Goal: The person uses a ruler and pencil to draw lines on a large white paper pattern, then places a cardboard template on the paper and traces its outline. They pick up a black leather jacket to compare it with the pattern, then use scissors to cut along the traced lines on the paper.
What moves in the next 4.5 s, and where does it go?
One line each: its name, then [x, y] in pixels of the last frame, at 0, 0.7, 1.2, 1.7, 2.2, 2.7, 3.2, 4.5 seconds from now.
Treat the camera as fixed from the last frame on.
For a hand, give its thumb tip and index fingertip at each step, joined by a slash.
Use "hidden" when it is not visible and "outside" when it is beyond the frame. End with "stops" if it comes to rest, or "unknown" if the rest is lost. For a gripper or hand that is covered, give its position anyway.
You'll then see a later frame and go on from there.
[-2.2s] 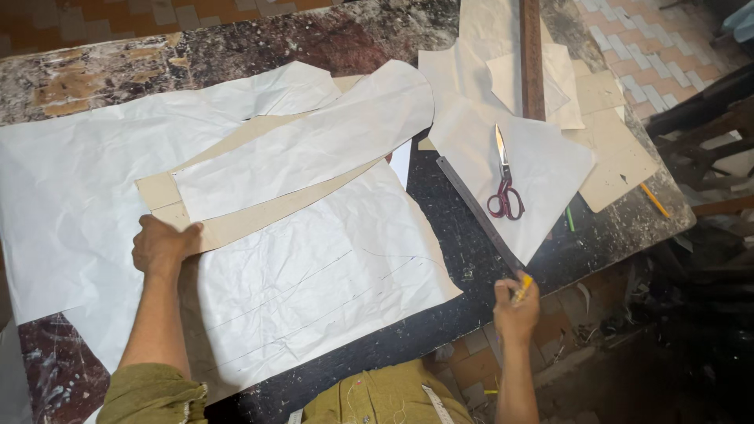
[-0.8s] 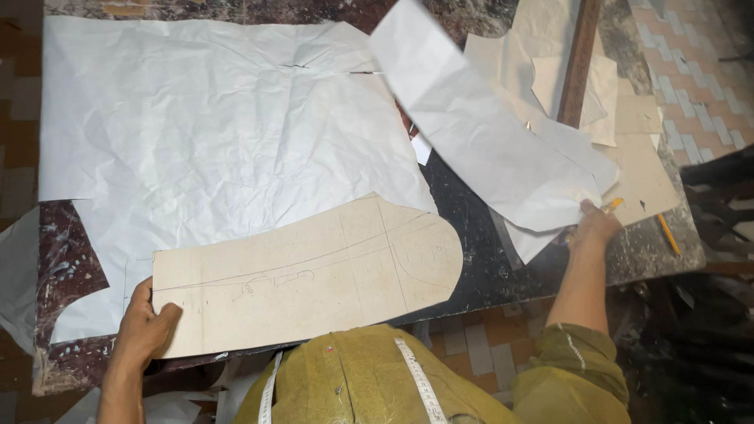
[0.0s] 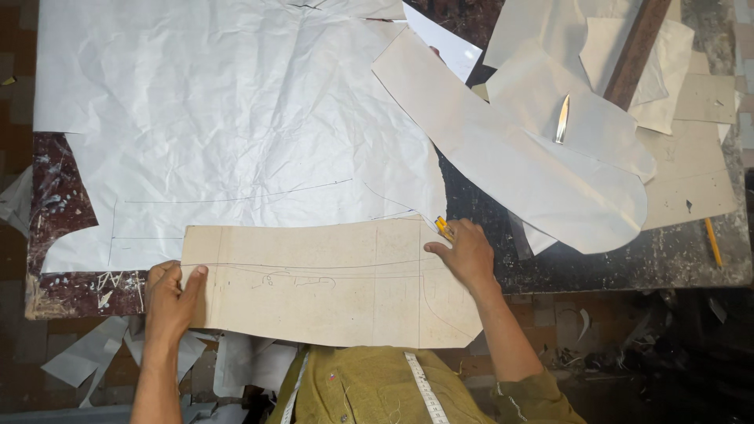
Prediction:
tan cardboard sleeve template: [336, 284] [340, 293] [349, 294] [351, 292] [348, 296] [346, 293] [349, 294] [339, 298]
bunch of yellow pencils and pen: [444, 228] [438, 244] [442, 243] [440, 241] [439, 242] [443, 241] [446, 239] [237, 237]
left hand: [209, 266]/[203, 272] [223, 296]/[218, 269] [229, 294]/[224, 273] [223, 287]/[219, 266] [224, 295]/[219, 277] [260, 292]/[225, 272] [264, 288]/[230, 262] [271, 292]/[270, 259]
right hand: [423, 249]/[447, 226] [446, 247]/[430, 226] [444, 244]/[432, 226] [442, 245]/[430, 225] [442, 244]/[431, 226] [443, 246]/[433, 225] [441, 243]/[435, 225] [221, 247]/[220, 233]

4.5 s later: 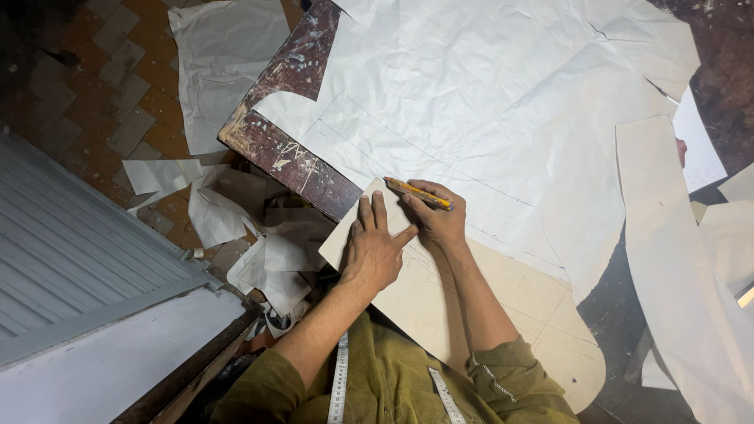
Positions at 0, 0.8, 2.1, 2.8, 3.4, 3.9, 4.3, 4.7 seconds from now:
tan cardboard sleeve template: [454, 300] [462, 306] [457, 298] [379, 253] [378, 256] [372, 250] [377, 249] [383, 254]
bunch of yellow pencils and pen: [419, 193] [618, 313] [574, 319] [488, 279] [490, 283] [486, 284] [493, 279] [496, 280]
left hand: [397, 252]/[414, 225] [397, 256]/[424, 228] [370, 206]/[354, 177] [303, 157]/[308, 135] stops
right hand: [403, 192]/[406, 179] [601, 313]/[610, 303] [550, 314]/[568, 312] [487, 281]/[493, 261] [486, 287]/[493, 267] [484, 286]/[491, 265] [490, 277]/[496, 262] [492, 280]/[498, 262]

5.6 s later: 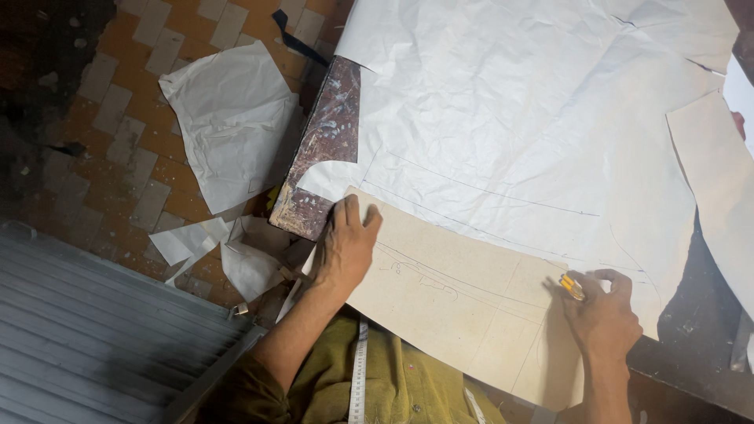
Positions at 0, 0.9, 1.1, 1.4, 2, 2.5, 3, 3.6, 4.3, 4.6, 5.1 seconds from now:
tan cardboard sleeve template: [459, 300] [454, 298] [460, 295] [450, 290] [456, 294] outside outside outside stops
white paper sleeve pattern piece: [727, 212] [727, 212] [727, 212] [727, 212] [727, 212] [727, 212] [727, 212] [725, 259] outside stops
steel ruler: hidden hidden hidden hidden [753, 351] [753, 351] [753, 351] [753, 351] outside [739, 262] [640, 254]
bunch of yellow pencils and pen: [570, 286] [399, 193] [444, 218] [597, 298] outside outside outside outside [749, 320] [725, 318] [678, 309]
left hand: [366, 224]/[369, 203] [394, 255]/[400, 226] [396, 254]/[404, 219] [395, 256]/[403, 219] [386, 246]/[382, 207] [438, 250]/[430, 232] [539, 295]/[532, 284] [561, 285]/[555, 274] [579, 284]/[577, 276] [581, 295]/[580, 292] [466, 247]/[466, 240]
right hand: [562, 295]/[574, 281] [388, 200]/[390, 186] [434, 222]/[433, 208] [589, 282]/[587, 279] [595, 396]/[594, 391] outside outside outside [731, 316]/[751, 317] [710, 324]/[726, 325] [659, 292]/[655, 279]

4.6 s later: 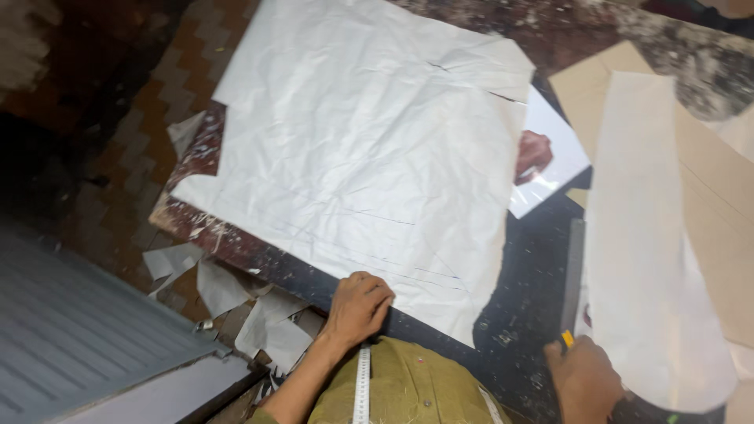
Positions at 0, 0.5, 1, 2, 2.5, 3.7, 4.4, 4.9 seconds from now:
steel ruler: [574, 280] [474, 269] [276, 176] [285, 183] [281, 180] [292, 187] stops
bunch of yellow pencils and pen: [568, 340] [508, 325] [342, 194] [344, 201] [300, 163] [354, 219] [360, 218] [327, 184]
left hand: [388, 299]/[389, 297] [290, 250]/[293, 245] [242, 192]/[234, 162] [256, 204]/[260, 178] [272, 211]/[275, 183] [277, 192]/[279, 182] [283, 195]/[287, 186] [307, 232]/[311, 199]
right hand: [548, 345]/[574, 349] [489, 307]/[496, 296] [340, 199]/[333, 187] [340, 205]/[332, 194] [298, 144]/[296, 161] [342, 219]/[349, 205] [347, 215]/[351, 202] [330, 177]/[329, 178]

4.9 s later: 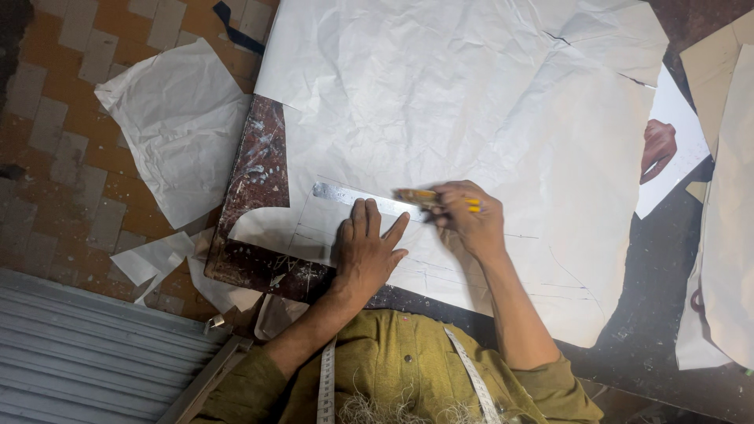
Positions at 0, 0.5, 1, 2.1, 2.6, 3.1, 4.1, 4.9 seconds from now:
steel ruler: [383, 204] [382, 206] [403, 212] [416, 217] [415, 216] [412, 216] [418, 215] [488, 230]
bunch of yellow pencils and pen: [438, 200] [437, 207] hidden hidden [489, 209] [480, 216] [689, 279] [583, 243]
left hand: [406, 252]/[405, 213] [409, 254]/[406, 213] [413, 257]/[412, 217] [434, 264]/[441, 224] [439, 270]/[445, 225] [438, 271]/[443, 224] [453, 267]/[449, 222] [519, 272]/[522, 235]
right hand: [446, 193]/[436, 190] [435, 213]/[433, 201] [483, 238]/[483, 220] [490, 236]/[493, 225] [557, 191]/[522, 199] [482, 224]/[486, 214] [708, 286]/[723, 281] [567, 242]/[570, 226]

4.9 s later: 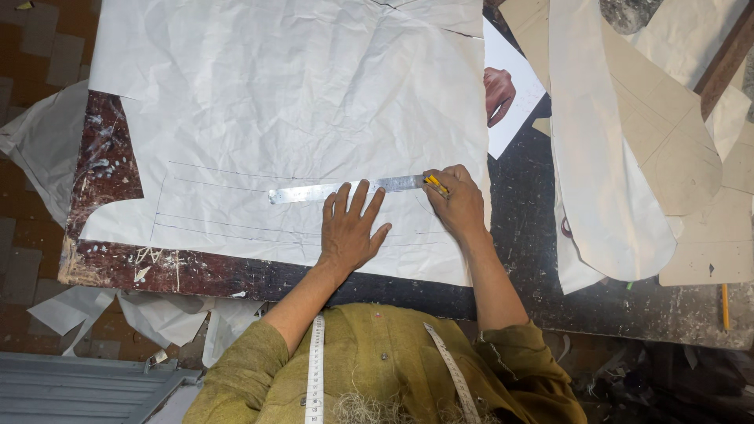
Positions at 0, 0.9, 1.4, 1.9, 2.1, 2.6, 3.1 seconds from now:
bunch of yellow pencils and pen: [437, 185] [452, 174] [405, 167] [443, 169] [553, 194] [686, 274] [649, 300]
left hand: [390, 225]/[382, 187] [392, 221]/[383, 183] [392, 220]/[382, 182] [390, 222]/[381, 185] [378, 218]/[378, 189] [350, 202]/[347, 193] [337, 209]/[332, 193]
right hand: [423, 186]/[424, 172] [432, 169]/[436, 165] [387, 146]/[386, 153] [427, 152]/[429, 155] [558, 167]/[545, 171] [665, 248]/[682, 260] [635, 284]/[634, 285]

